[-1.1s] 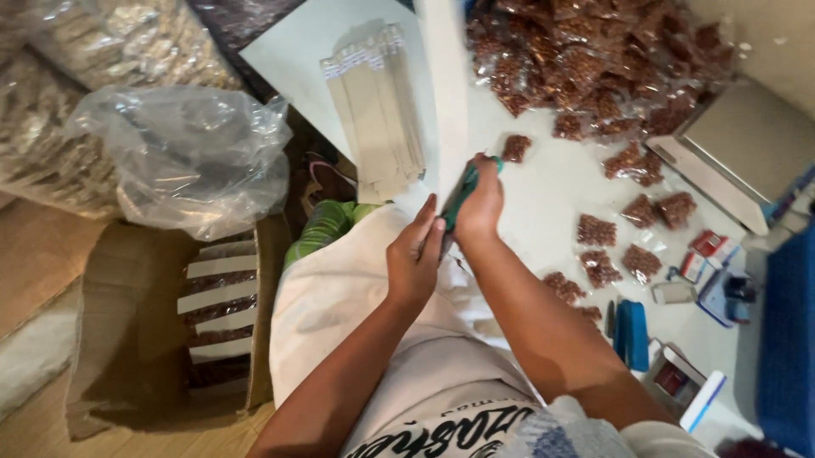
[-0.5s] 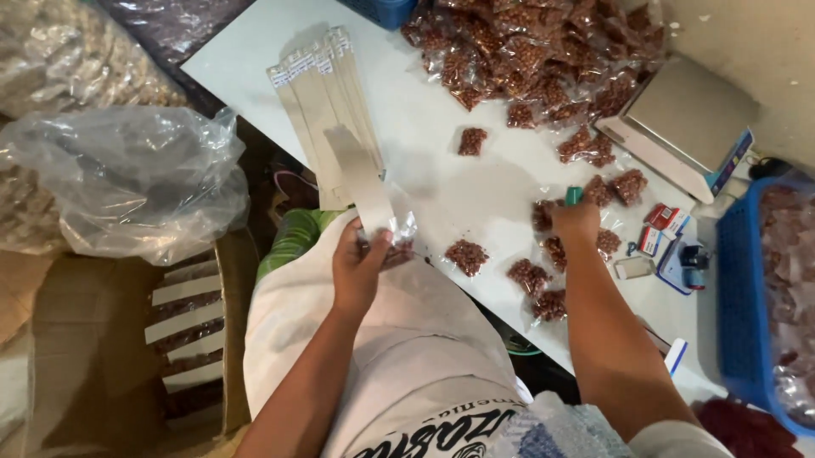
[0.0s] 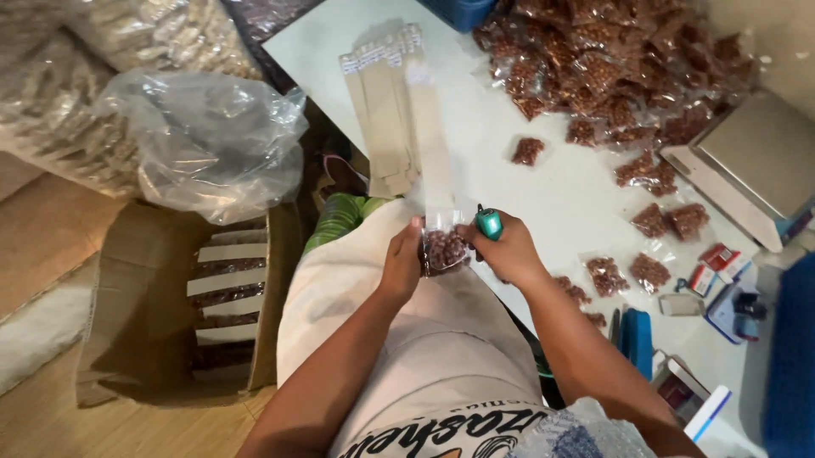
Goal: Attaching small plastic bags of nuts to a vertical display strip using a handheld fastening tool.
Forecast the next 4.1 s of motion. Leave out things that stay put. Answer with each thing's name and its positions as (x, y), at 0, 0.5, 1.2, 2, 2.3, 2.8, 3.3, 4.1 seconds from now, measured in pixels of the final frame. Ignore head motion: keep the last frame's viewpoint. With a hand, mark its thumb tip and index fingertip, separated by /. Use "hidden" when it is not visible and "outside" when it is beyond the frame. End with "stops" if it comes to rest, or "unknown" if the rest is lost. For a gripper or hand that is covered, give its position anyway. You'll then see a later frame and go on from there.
teal handheld stapler: (489, 224) (499, 194) (538, 246) (489, 210) (480, 194) (511, 149) (528, 172) (484, 196)
long cardboard display strip: (430, 153) (460, 122) (431, 180) (443, 138) (451, 119) (437, 152) (435, 186) (439, 130)
small bag of nuts: (443, 251) (448, 251) (442, 270) hidden hidden (444, 279) (435, 292) (440, 271)
small bag of nuts: (500, 263) (500, 263) (500, 263) (449, 252) (452, 244) (448, 257) (441, 264) (446, 259)
small bag of nuts: (527, 151) (527, 151) (527, 151) (527, 151) (527, 151) (527, 151) (509, 165) (443, 238)
left hand: (426, 224)/(443, 230) (436, 228)/(437, 203) (433, 233)/(435, 237) (432, 225)/(440, 227) (435, 229)/(437, 200) (430, 235)/(434, 242) (436, 228)/(421, 228) (428, 224)/(433, 213)
right hand: (464, 233)/(472, 238) (498, 165)/(487, 177) (521, 263)/(541, 260) (460, 225)/(467, 220) (485, 154)/(471, 173) (487, 158)/(500, 159) (516, 182)/(527, 166) (445, 224)/(462, 198)

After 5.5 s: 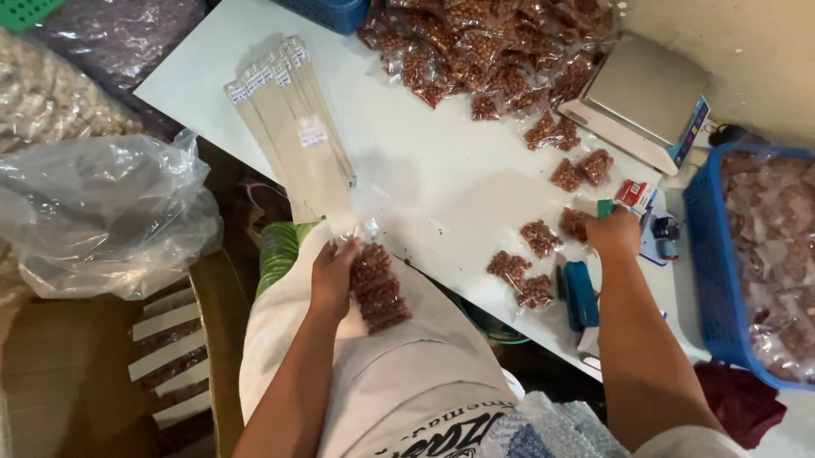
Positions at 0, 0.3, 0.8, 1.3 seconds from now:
teal handheld stapler: (605, 210) (563, 189) (511, 194) (400, 204)
long cardboard display strip: (331, 197) (337, 186) (338, 182) (345, 168)
small bag of nuts: (371, 263) (375, 269) (372, 271) (379, 285)
small bag of nuts: (576, 225) (535, 213) (489, 211) (372, 258)
left hand: (359, 236)/(341, 241) (373, 246)/(362, 240) (373, 245)/(361, 230) (360, 238)/(364, 227)
right hand: (576, 218)/(605, 220) (538, 207)/(559, 202) (487, 216)/(495, 208) (378, 230)/(387, 218)

